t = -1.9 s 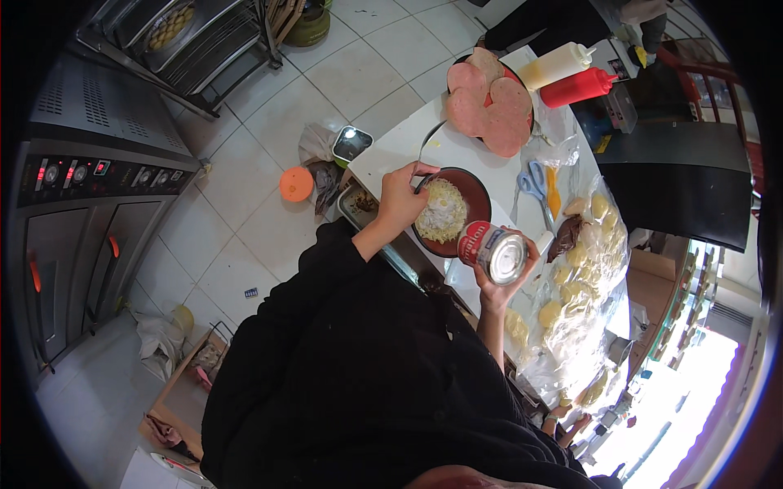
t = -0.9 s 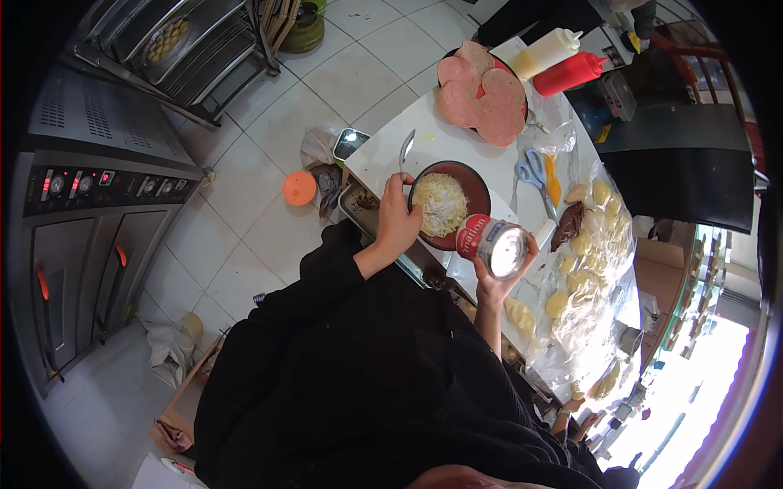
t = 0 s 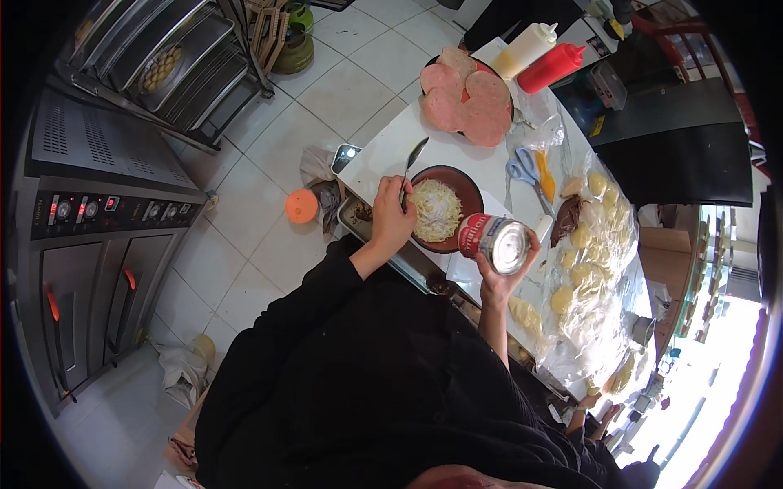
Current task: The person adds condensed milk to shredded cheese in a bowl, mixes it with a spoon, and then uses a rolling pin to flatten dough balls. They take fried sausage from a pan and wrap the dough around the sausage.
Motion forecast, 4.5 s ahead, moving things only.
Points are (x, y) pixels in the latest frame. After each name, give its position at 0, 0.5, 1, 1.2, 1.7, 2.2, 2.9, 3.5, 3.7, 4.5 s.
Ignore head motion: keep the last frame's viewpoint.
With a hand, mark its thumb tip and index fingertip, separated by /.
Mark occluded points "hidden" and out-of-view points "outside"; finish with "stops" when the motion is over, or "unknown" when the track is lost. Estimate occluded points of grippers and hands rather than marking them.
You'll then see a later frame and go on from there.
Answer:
red and white condensed milk can: (493, 242) (493, 235) (487, 226) (489, 217) (481, 201) (480, 199) (476, 192) (476, 197) (471, 200) (438, 211)
long metal spoon: (409, 166) (405, 168) (402, 168) (402, 167) (386, 163) (360, 144) (362, 136) (355, 139) (377, 141) (417, 162)
left hand: (407, 202)/(407, 191) (407, 208)/(405, 198) (407, 208)/(405, 198) (407, 208)/(405, 198) (401, 195)/(394, 190) (376, 174)/(368, 174) (377, 164)/(369, 167) (372, 167)/(366, 169) (399, 192)/(393, 173) (453, 255)/(438, 180)
right hand: (478, 252)/(527, 227) (471, 245)/(517, 217) (468, 236)/(511, 204) (470, 229)/(513, 196) (486, 203)/(502, 183) (511, 184)/(491, 178) (503, 174)/(485, 172) (511, 181)/(485, 178) (507, 187)/(474, 181) (455, 215)/(426, 206)

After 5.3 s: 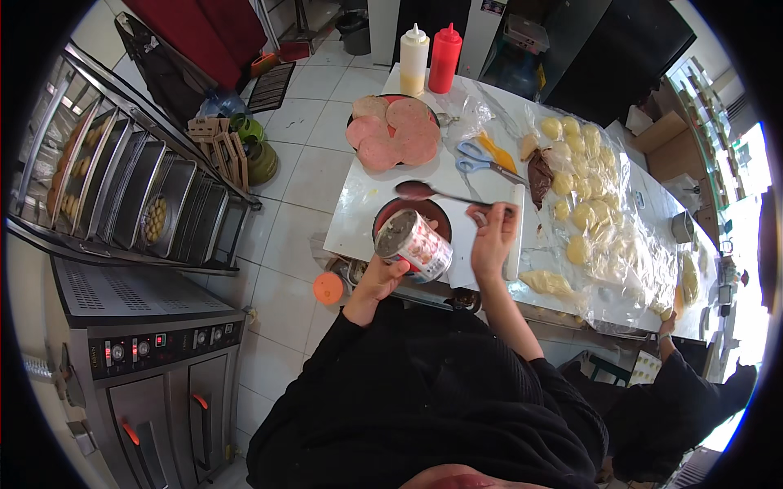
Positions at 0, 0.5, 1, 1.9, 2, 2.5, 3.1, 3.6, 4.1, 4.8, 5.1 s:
red and white condensed milk can: (414, 244) (411, 243) (403, 238) (398, 236) (398, 235) (342, 237) (344, 236) (356, 232) (376, 239) (326, 239) (335, 230)
long metal spoon: (447, 197) (464, 228) (455, 236) (449, 229) (449, 228) (462, 232) (462, 242) (468, 256) (502, 252) (482, 261) (483, 268)
red-brown bowl of shredded cheese: (414, 220) (414, 220) (414, 220) (414, 220) (414, 220) (414, 220) (414, 220) (414, 220) (414, 220) (414, 234) (426, 237)
left hand: (403, 263)/(415, 219) (422, 270)/(397, 223) (409, 263)/(386, 218) (405, 255)/(381, 215) (404, 255)/(381, 215) (360, 250)/(320, 225) (362, 249)/(324, 224) (378, 250)/(343, 219) (396, 262)/(367, 220) (350, 249)/(312, 226) (359, 242)/(320, 216)
right hand: (501, 206)/(496, 205) (521, 210)/(519, 209) (509, 215)/(506, 213) (505, 212)/(503, 210) (505, 212)/(503, 210) (507, 254)/(506, 249) (514, 255)/(507, 256) (513, 262)/(510, 259) (549, 262)/(547, 258) (442, 225)/(454, 240) (454, 229)/(466, 239)

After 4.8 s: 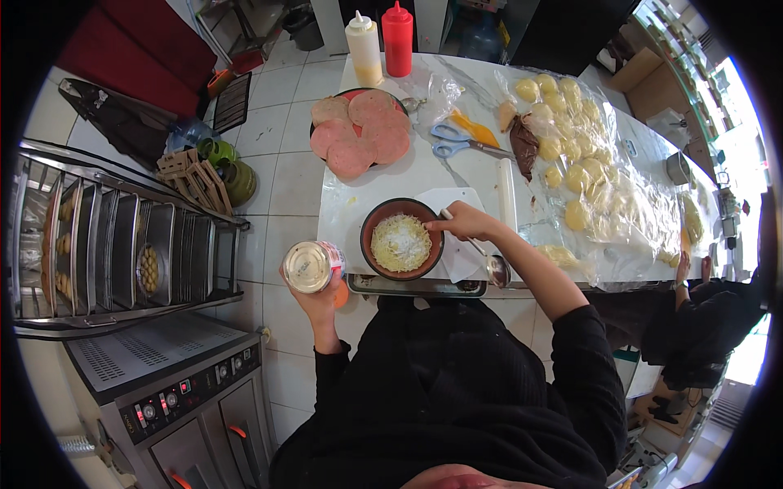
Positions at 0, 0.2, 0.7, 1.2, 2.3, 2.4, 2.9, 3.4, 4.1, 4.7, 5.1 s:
red and white condensed milk can: (313, 267) (319, 257) (420, 123) (432, 68) (434, 62) stops
long metal spoon: (480, 249) (480, 256) (580, 307) (609, 313) (511, 47) (480, 49) (475, 55) (474, 59) (479, 61) (490, 63) (490, 63)
red-brown bowl of shredded cheese: (403, 240) (418, 239) (587, 233) (622, 234) (478, 61) stops
white plastic dough scraper: (455, 240) (455, 240) (455, 240) (455, 240) (455, 240) (455, 240) (455, 240) (455, 240) (455, 240) (456, 229) (448, 221)
left hand: (340, 270)/(297, 253) (348, 262)/(302, 243) (454, 140)/(432, 106) (451, 70)/(420, 59) (304, 325)/(277, 319) (315, 316)/(289, 308) (303, 348)/(285, 342) (305, 348)/(289, 342) (308, 349)/(291, 343) (313, 342)/(297, 335) (286, 339)/(275, 331)
right hand: (431, 220)/(447, 232) (444, 222)/(459, 229) (589, 250)/(590, 266) (618, 257)/(619, 272) (518, 49)/(510, 53) (514, 49)/(507, 50) (501, 62)/(502, 63) (499, 61)/(503, 66) (509, 58)/(510, 67) (468, 230)/(463, 184) (465, 206)/(469, 183)

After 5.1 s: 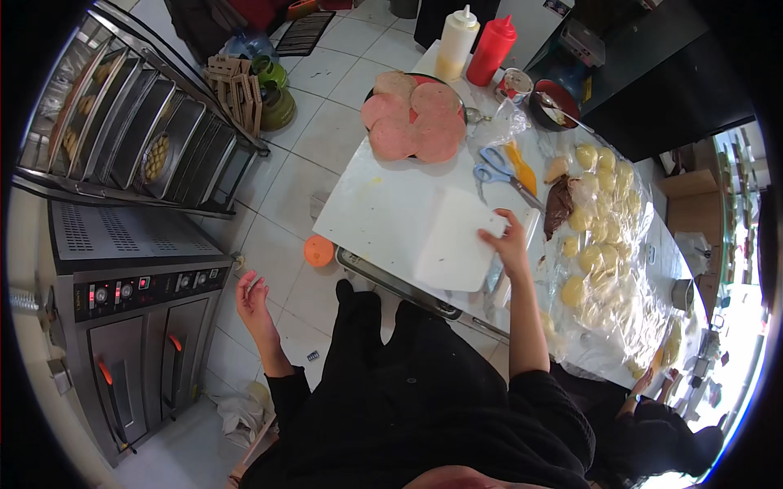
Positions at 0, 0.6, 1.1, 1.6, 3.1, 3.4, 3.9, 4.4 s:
white plastic dough scraper: (460, 241) (322, 258) (275, 272) (480, 282) (652, 284) (644, 292) (652, 300) (652, 300)
white rolling pin: (519, 251) (519, 251) (519, 251) (519, 251) (519, 251) (512, 245) (467, 263) (443, 250)
left hand: (260, 284)/(252, 272) (199, 246)/(199, 237) (193, 235)/(193, 226) (186, 245)/(187, 235) (498, 262)/(500, 238) (490, 270)/(495, 239) (458, 286)/(455, 273) (446, 266)/(439, 261)
right hand: (482, 235)/(495, 215) (339, 238)/(368, 217) (284, 252)/(297, 227) (488, 260)/(517, 251) (650, 297)/(649, 291) (646, 307)/(644, 303) (679, 319)/(681, 315) (651, 213)/(651, 223)

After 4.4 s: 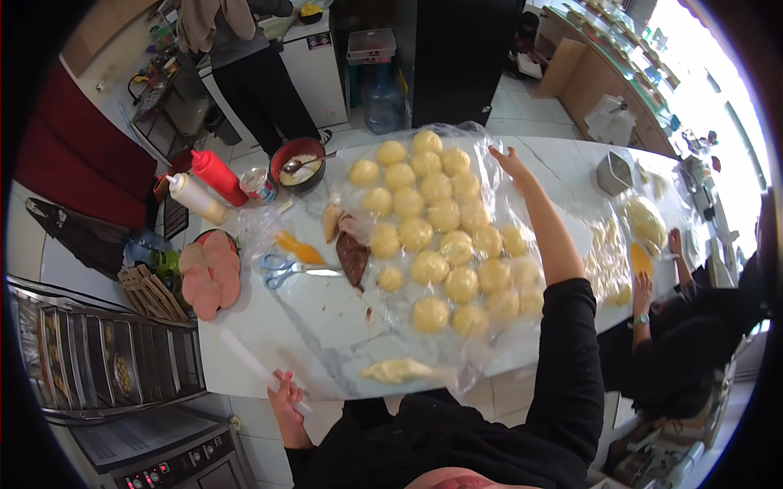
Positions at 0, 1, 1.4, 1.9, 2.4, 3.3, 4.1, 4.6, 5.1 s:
white rolling pin: (262, 370) (265, 390) (218, 375) (170, 362) (199, 349) (183, 357) (157, 405) (159, 410) (158, 385)
yellow dough ball: (455, 161) (462, 152) (545, 152) (262, 369) (277, 370) (330, 338) (291, 311) stops
large clear plastic sheet: (434, 226) (433, 236) (415, 233) stops
small crumpled clear plastic bag: (254, 230) (254, 230) (254, 230) (254, 230) (254, 230) (254, 230) (254, 230) (272, 230) (243, 246)
left hand: (284, 376)/(281, 374) (266, 387)/(275, 387) (228, 377)/(238, 376) (178, 375)/(190, 366) (211, 370)/(203, 357) (201, 373)/(191, 363) (175, 410)/(169, 407) (174, 417)/(170, 416) (175, 396)/(169, 393)
right hand: (485, 150)/(504, 153) (455, 158)/(458, 145) (559, 157)/(547, 149) (273, 382)/(258, 355) (291, 386)/(271, 358) (335, 351)/(335, 320) (288, 274)/(283, 246) (307, 211)/(300, 209) (258, 214)/(261, 211)

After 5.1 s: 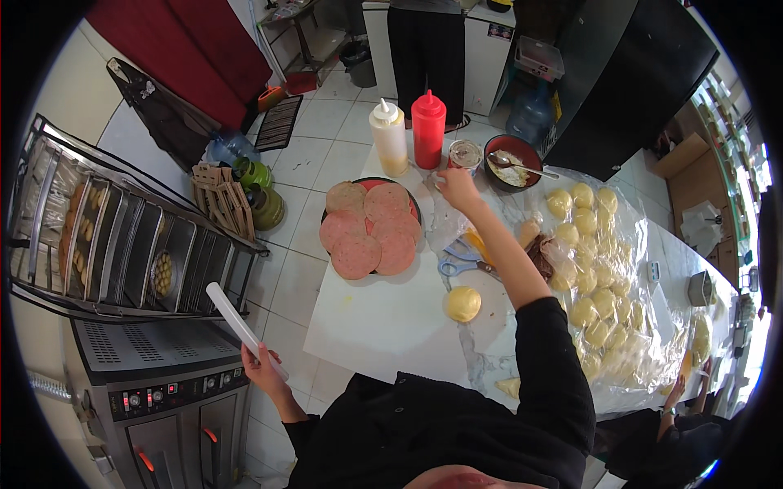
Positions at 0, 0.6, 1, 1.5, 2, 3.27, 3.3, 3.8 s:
white rolling pin: (245, 330) (248, 329) (244, 334) (260, 323) (276, 314) (245, 295) (243, 297) (230, 314)
left hand: (260, 346)/(249, 338) (262, 341)/(254, 335) (259, 345)/(254, 339) (274, 336)/(267, 327) (285, 327)/(280, 317) (256, 304)/(251, 298) (253, 306)/(248, 301) (241, 316)/(236, 315)
right hand: (442, 184)/(445, 182) (435, 189)/(433, 183) (425, 316)/(425, 302) (407, 360)/(420, 330) (450, 352)/(463, 332) (509, 103)/(517, 62) (511, 96)/(519, 56) (528, 63)/(524, 28)

